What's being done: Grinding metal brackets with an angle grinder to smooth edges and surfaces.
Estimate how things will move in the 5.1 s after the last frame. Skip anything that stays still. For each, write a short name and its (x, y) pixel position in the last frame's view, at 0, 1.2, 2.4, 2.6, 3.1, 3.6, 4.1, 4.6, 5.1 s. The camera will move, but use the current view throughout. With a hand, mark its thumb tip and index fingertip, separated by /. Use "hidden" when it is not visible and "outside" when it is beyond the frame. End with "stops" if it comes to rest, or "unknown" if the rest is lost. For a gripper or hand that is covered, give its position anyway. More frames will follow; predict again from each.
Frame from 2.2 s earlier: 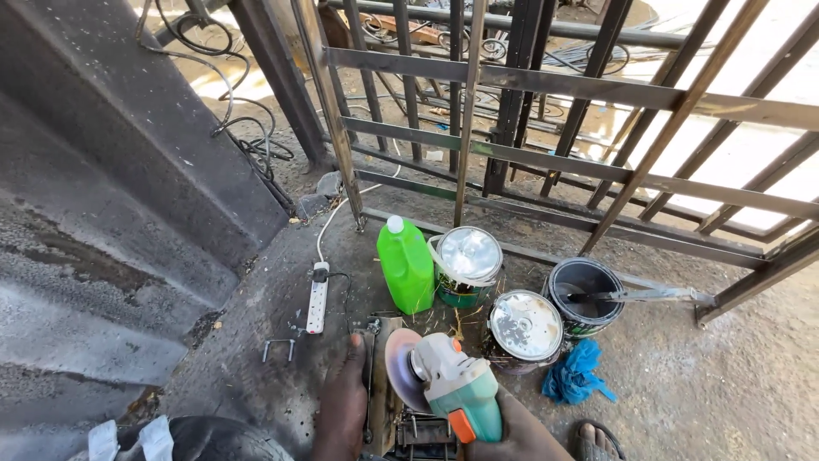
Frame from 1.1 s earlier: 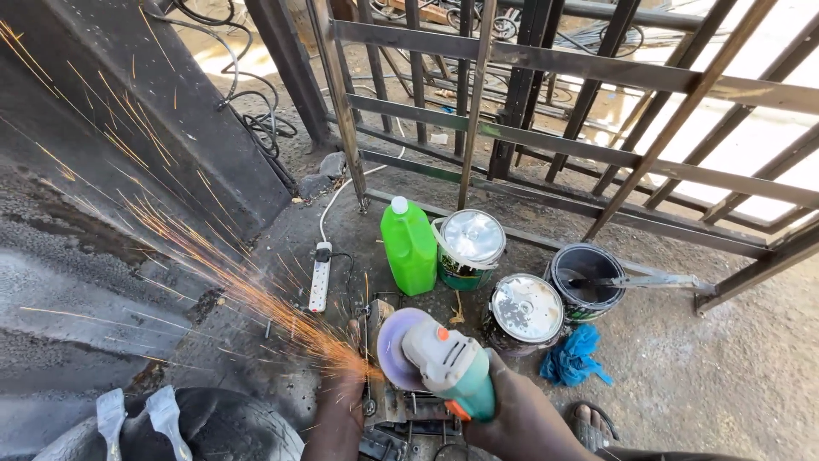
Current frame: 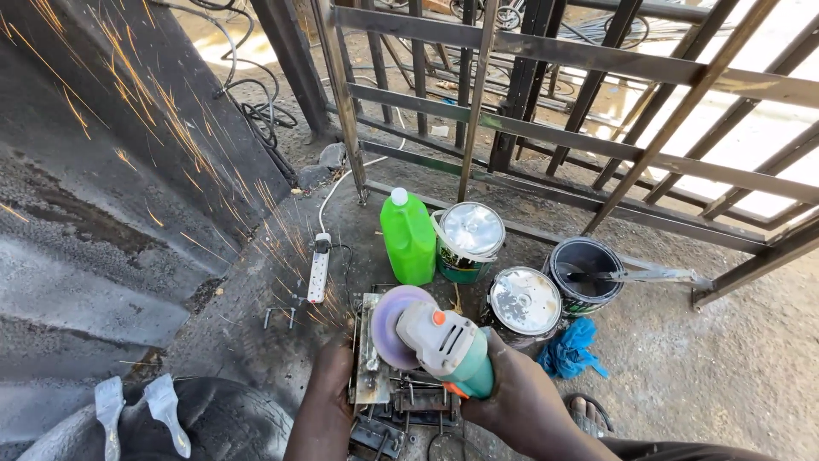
teal angle grinder: (442, 342) (446, 336) (459, 357) (449, 380) (449, 371) (450, 374) (455, 362) stops
steel bracket with bolts: (369, 351) (364, 341) (341, 318) (336, 321) (344, 319) (351, 315) (344, 317) (339, 318) (335, 318)
left hand: (346, 316)/(364, 322) (326, 306)/(337, 306) (302, 293)/(330, 286) (287, 289)/(309, 283) (290, 296)/(325, 284) (299, 291)/(334, 277) (289, 289)/(322, 285) (282, 293)/(320, 286) (275, 292)/(312, 287)
right hand: (462, 409)/(464, 350) (466, 404)/(470, 352) (474, 422)/(460, 355) (470, 441)/(462, 391) (474, 436)/(461, 367) (478, 439)/(458, 377) (475, 425)/(479, 369) (474, 429)/(478, 373) (478, 429)/(484, 380)

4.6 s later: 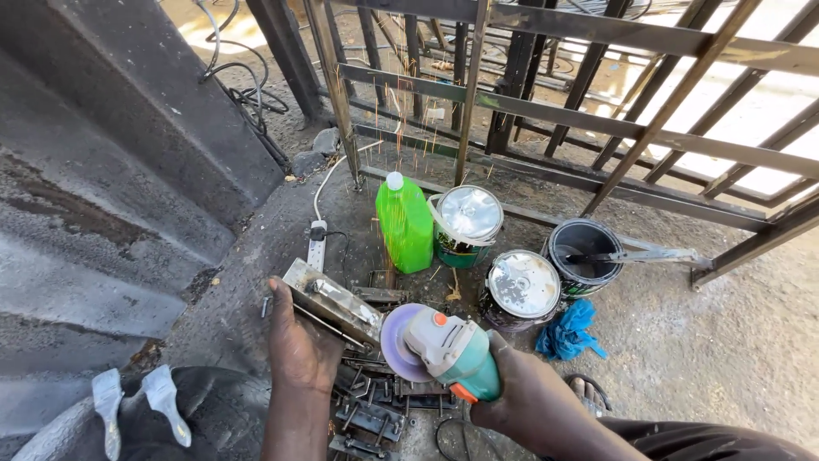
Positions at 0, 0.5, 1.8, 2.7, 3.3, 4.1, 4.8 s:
steel bracket with bolts: (333, 305) (329, 305) (344, 308) (338, 308) (348, 318) (355, 318) (353, 297)
left hand: (272, 281)/(313, 274) (265, 280)/(305, 274) (285, 279)/(316, 264) (283, 279)/(319, 272) (291, 278)/(332, 275) (302, 278)/(341, 276) (296, 276)/(334, 260)
right hand: (471, 413)/(475, 357) (476, 413)/(481, 364) (491, 424)/(479, 369) (485, 421)/(476, 363) (486, 412)/(484, 356) (487, 406)/(492, 339) (476, 420)/(459, 376)

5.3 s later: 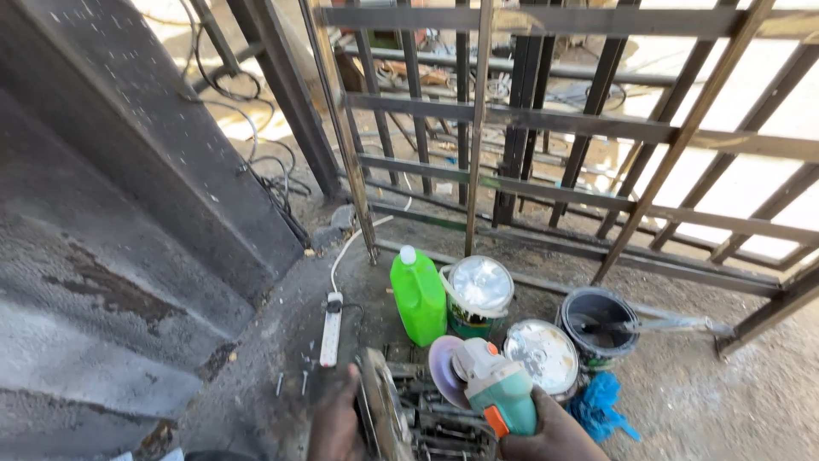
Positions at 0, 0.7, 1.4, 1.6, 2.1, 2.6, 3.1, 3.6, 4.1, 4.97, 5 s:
teal angle grinder: (488, 382) (482, 369) (476, 367) (471, 372) (476, 371) (488, 361) (467, 394) (470, 400) (487, 366) (476, 382) (473, 386)
steel bracket with bolts: (383, 410) (420, 429) (427, 449) (428, 452) (426, 451) (417, 442) (400, 420) (384, 412) (424, 420) (420, 415) (419, 412)
left hand: (352, 364)/(359, 362) (398, 372)/(424, 387) (414, 388)/(447, 414) (418, 380)/(441, 403) (415, 387)/(444, 406) (403, 381)/(422, 393) (370, 372)/(396, 376) (354, 365)/(375, 358) (376, 365)/(387, 366) (356, 368)/(371, 366) (357, 368)/(370, 367)
right hand: (496, 436)/(501, 382) (493, 434)/(522, 370) (500, 435)/(509, 381) (498, 440)/(508, 385) (502, 441)/(511, 391) (501, 423)/(517, 373) outside/(489, 407) outside/(502, 408) (505, 432)/(529, 365) (506, 447)/(509, 391) (505, 451)/(509, 393)

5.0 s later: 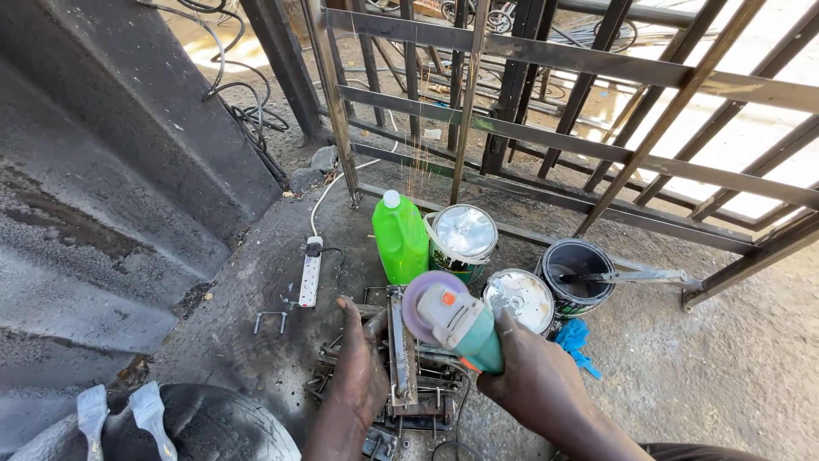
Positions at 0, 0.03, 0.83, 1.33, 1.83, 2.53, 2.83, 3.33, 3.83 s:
teal angle grinder: (458, 319) (455, 323) (448, 388) (458, 354) (497, 289) (485, 293) (479, 297) (477, 304) (475, 305)
steel bracket with bolts: (401, 348) (400, 346) (350, 330) (341, 334) (385, 316) (409, 328) (414, 341) (416, 344) (418, 347)
left hand: (336, 300)/(352, 302) (336, 300)/(351, 302) (317, 298)/(327, 318) (298, 295)/(311, 318) (379, 316)/(385, 329) (410, 331)/(402, 336) (422, 332)/(405, 356) (421, 338)/(408, 332) (423, 345)/(411, 357)
right hand: (484, 380)/(491, 328) (483, 383)/(490, 330) (491, 440)/(487, 391) (501, 403)/(496, 358) (504, 352)/(521, 305) (500, 360)/(518, 318) (502, 358)/(518, 317) (502, 365)/(516, 321) (502, 367)/(515, 329)

